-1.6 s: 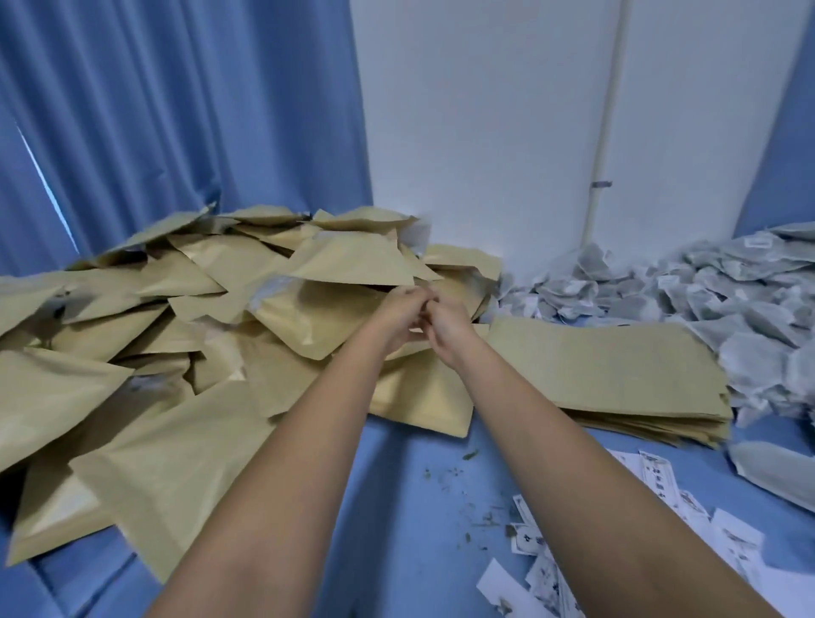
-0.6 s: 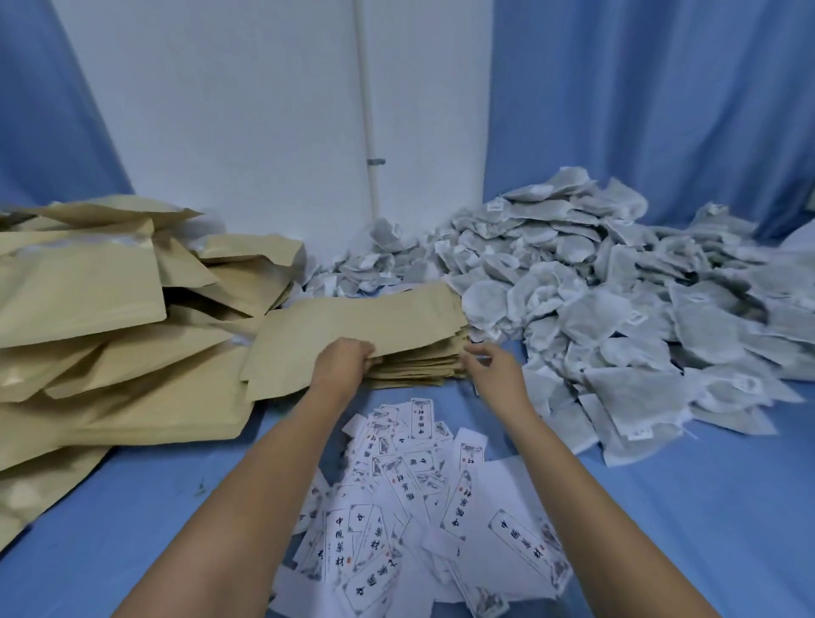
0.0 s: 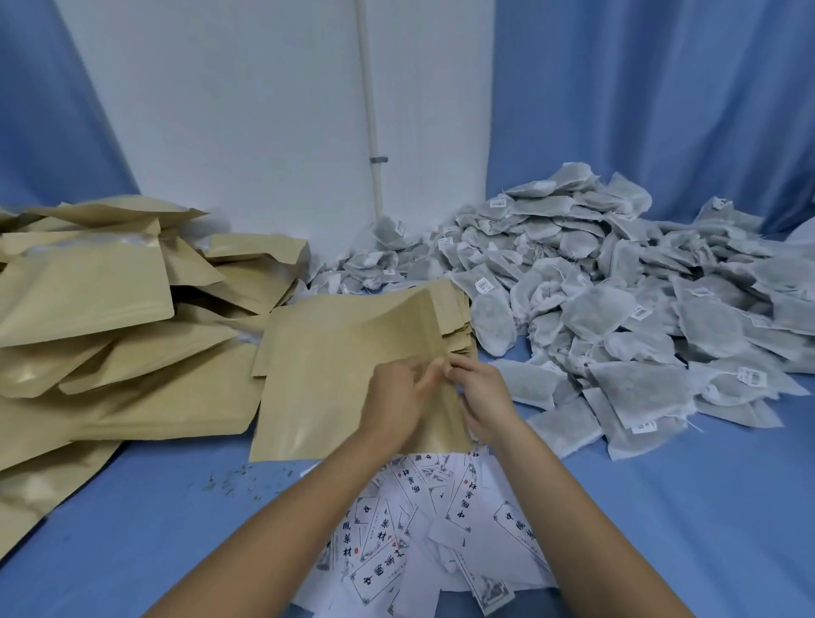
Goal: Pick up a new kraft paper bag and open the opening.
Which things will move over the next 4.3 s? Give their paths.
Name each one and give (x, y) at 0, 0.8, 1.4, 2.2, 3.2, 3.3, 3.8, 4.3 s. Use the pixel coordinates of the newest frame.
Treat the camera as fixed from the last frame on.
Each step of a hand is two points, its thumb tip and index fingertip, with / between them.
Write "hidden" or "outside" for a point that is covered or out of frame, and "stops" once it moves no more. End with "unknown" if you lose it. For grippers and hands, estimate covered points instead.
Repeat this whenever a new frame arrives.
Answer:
kraft paper bag: (350, 382) (348, 378) (363, 378) (358, 378) (365, 355) (366, 348) (400, 350) (411, 328)
small white sachets: (526, 381) (526, 381) (526, 381) (526, 381) (526, 381) (526, 381) (526, 381) (501, 378)
left hand: (439, 358)/(437, 367) (421, 362)/(426, 376) (448, 354)/(440, 367) (435, 394)/(440, 406) (418, 360)/(424, 374) (428, 356)/(429, 369) (449, 360)/(450, 363) (420, 304)/(434, 285)
right hand: (441, 376)/(426, 365) (434, 373)/(430, 352) (452, 367)/(437, 362) (450, 390)/(456, 397) (463, 369)/(464, 358) (451, 364)/(442, 367) (441, 344)/(431, 345) (509, 381)/(513, 359)

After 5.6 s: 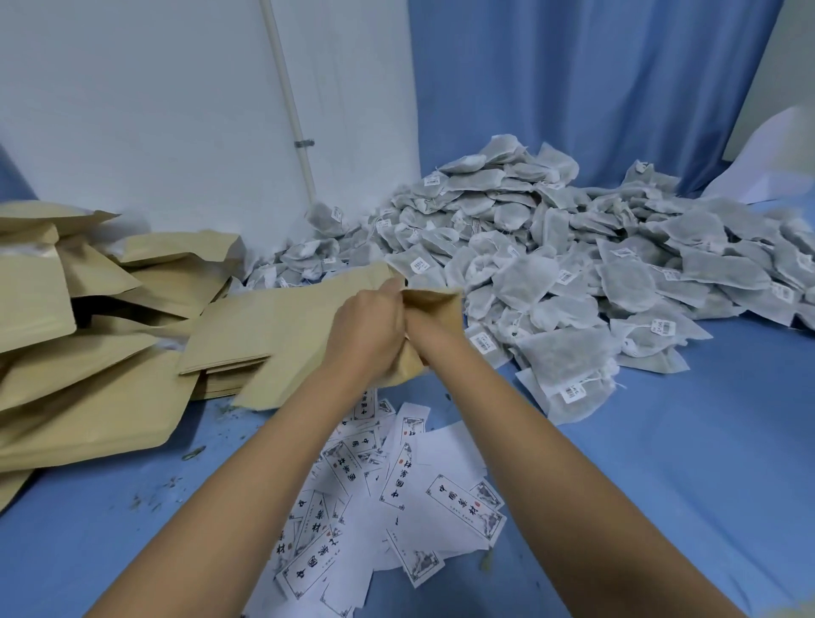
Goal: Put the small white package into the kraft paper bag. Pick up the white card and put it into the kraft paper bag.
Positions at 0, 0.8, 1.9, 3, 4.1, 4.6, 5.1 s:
kraft paper bag: (341, 334) (365, 330) (305, 333) (328, 329) (294, 305) (285, 319) (279, 318)
small white sachets: (569, 363) (575, 362) (414, 316) hidden hidden hidden hidden
small white sachet: (564, 312) (564, 312) (564, 312) (524, 283) hidden hidden hidden
white printed card: (364, 405) (364, 405) (364, 405) (364, 405) (357, 396) (403, 267) (307, 297)
left hand: (389, 293)/(396, 270) (424, 280)/(430, 258) (371, 266)/(369, 273) (386, 275)/(389, 247) (276, 254)/(278, 244) (279, 256)/(290, 249) (292, 261)/(300, 243)
right hand: (389, 320)/(378, 325) (520, 401)/(548, 350) (405, 317)/(408, 302) (527, 300)/(530, 296) (348, 414)/(370, 392) (417, 288)/(408, 289) (331, 331)/(337, 333)

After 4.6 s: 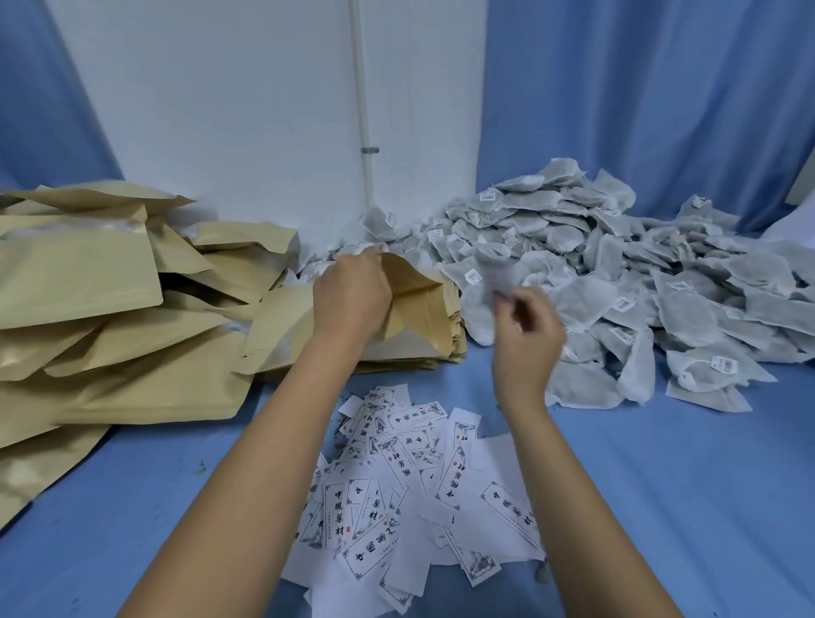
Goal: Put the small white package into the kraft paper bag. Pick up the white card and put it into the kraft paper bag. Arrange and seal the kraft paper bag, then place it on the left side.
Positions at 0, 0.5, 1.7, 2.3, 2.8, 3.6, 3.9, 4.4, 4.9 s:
kraft paper bag: (363, 312) (359, 311) (392, 308) (381, 306) (379, 306) (380, 303) (391, 322) (401, 317) (388, 322)
white printed card: (497, 275) (392, 294) (409, 331) (405, 338) hidden hidden hidden hidden hidden
left hand: (368, 253)/(374, 248) (380, 259)/(385, 243) (386, 294)/(393, 299) (366, 310)/(380, 310) (362, 314)/(377, 306) (358, 305)/(372, 312) (362, 319)/(378, 275) (386, 366)/(359, 337) (366, 384)/(359, 374)
right hand: (498, 296)/(493, 297) (402, 329)/(410, 331) (406, 346)/(418, 367) (404, 332)/(413, 345) (396, 338)/(405, 339) (392, 346)/(371, 331) (454, 337)/(443, 338) (455, 335)/(447, 329) (453, 351)/(454, 364)

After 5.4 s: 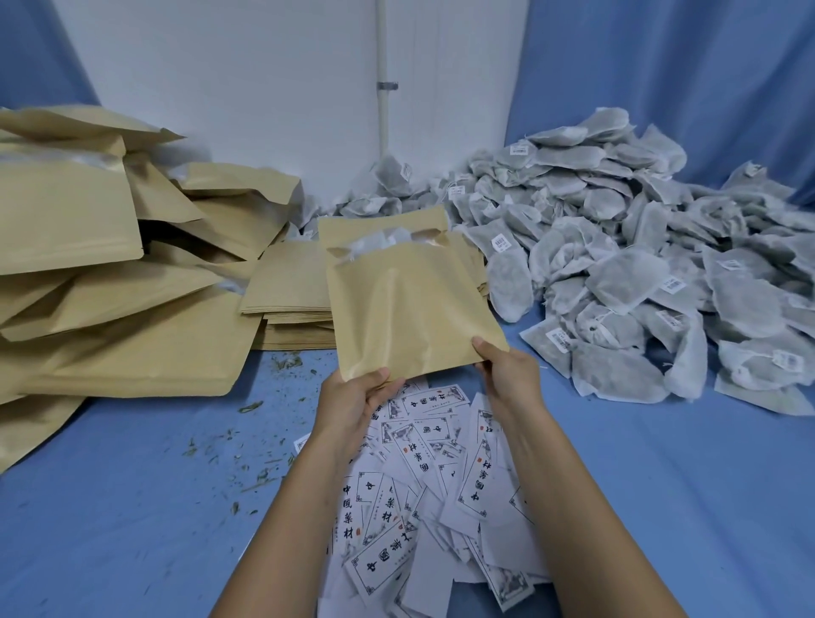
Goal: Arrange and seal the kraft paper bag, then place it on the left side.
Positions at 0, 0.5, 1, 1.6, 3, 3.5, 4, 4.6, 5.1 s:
kraft paper bag: (407, 296) (410, 299) (410, 300) (412, 300) (407, 304) (415, 308) (404, 301) (280, 249) outside
left hand: (388, 372)/(379, 359) (392, 363)/(388, 358) (401, 370)/(393, 363) (406, 360)/(405, 352) (393, 350)/(417, 363) (377, 353)/(391, 360) (348, 357)/(350, 336) (173, 320)/(175, 290) (71, 182)/(98, 203)
right hand: (472, 341)/(475, 348) (460, 339)/(462, 342) (443, 348)/(445, 348) (428, 348)/(432, 362) (393, 379)/(425, 404) (468, 329)/(470, 332) (475, 340)/(472, 341) (335, 309)/(335, 291) (81, 218)/(59, 217)

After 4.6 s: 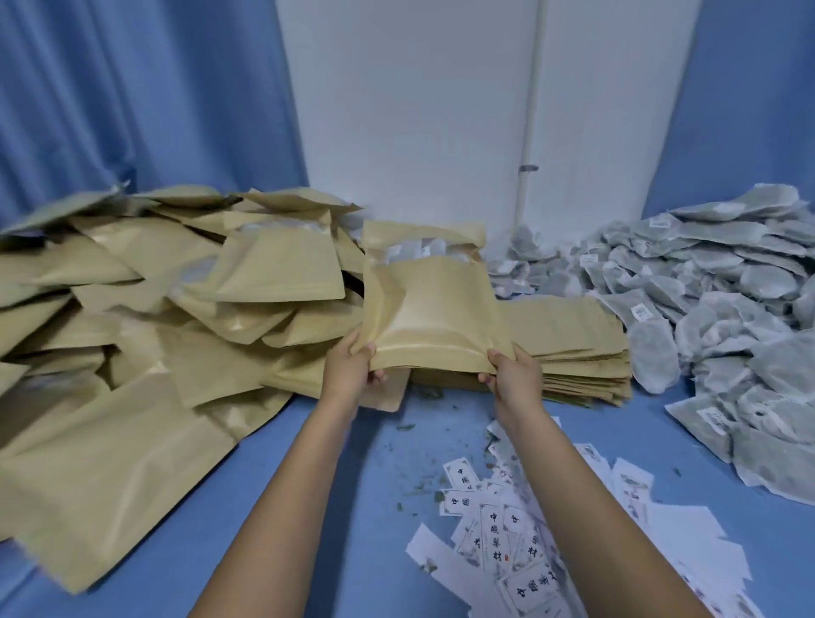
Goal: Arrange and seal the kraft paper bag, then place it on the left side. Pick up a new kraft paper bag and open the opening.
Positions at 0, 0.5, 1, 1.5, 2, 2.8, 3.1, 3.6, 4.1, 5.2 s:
kraft paper bag: (430, 299) (251, 189) stops
kraft paper bag: (550, 327) (550, 327) (510, 323) (511, 338) (515, 381) (513, 390) (513, 391) (509, 396) (514, 390) (550, 334)
left hand: (370, 347)/(372, 325) (335, 247)/(343, 261) (463, 318)/(472, 320) (525, 386)/(525, 374) (575, 405)/(573, 402) (614, 393)/(617, 396) (612, 391)/(613, 394) (608, 410)/(620, 425) (577, 426)/(591, 440) (579, 380)/(591, 379)
right hand: (488, 355)/(488, 340) (330, 270)/(317, 268) (467, 327)/(462, 326) (573, 390)/(561, 384) (643, 416)/(622, 383) (600, 408)/(609, 387) (600, 406)/(605, 383) (623, 414)/(609, 396) (614, 449)/(615, 452) (594, 395)/(589, 394)

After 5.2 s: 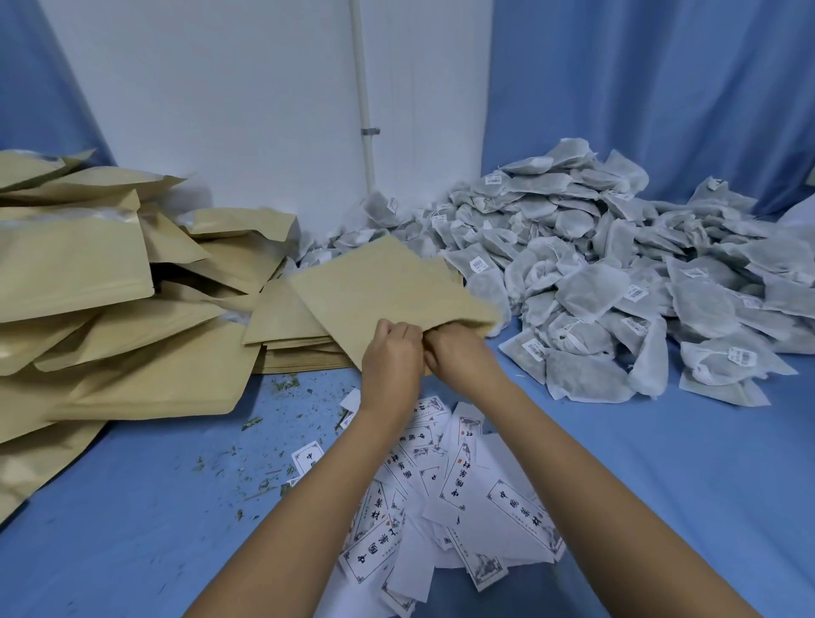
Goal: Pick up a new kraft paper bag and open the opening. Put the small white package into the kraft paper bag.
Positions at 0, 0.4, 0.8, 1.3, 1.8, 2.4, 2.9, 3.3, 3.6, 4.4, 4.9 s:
kraft paper bag: (382, 299) (423, 320) (428, 305) (429, 295) (433, 287) (412, 296) (364, 312) (333, 276) (334, 279) (325, 253) (346, 259)
bunch of small white sachets: (587, 311) (587, 311) (587, 311) (587, 311) (567, 305) (517, 292) (486, 307) (455, 306) (450, 313) (432, 323) (429, 320)
left hand: (408, 340)/(421, 336) (423, 335)/(430, 323) (416, 305)/(421, 267) (447, 300)/(460, 262) (443, 294)/(456, 257) (469, 282)/(466, 281) (428, 306)/(446, 312) (423, 293)/(438, 282) (420, 293)/(434, 280) (406, 295)/(426, 273) (408, 304)/(411, 275)
right hand: (431, 350)/(429, 350) (426, 342)/(430, 345) (421, 275)/(395, 292) (550, 373)/(575, 351) (523, 341)/(542, 313) (552, 274)/(532, 268) (498, 289)/(495, 300) (453, 285)/(456, 300) (434, 294)/(438, 292) (422, 301)/(419, 299) (417, 287)/(412, 286)

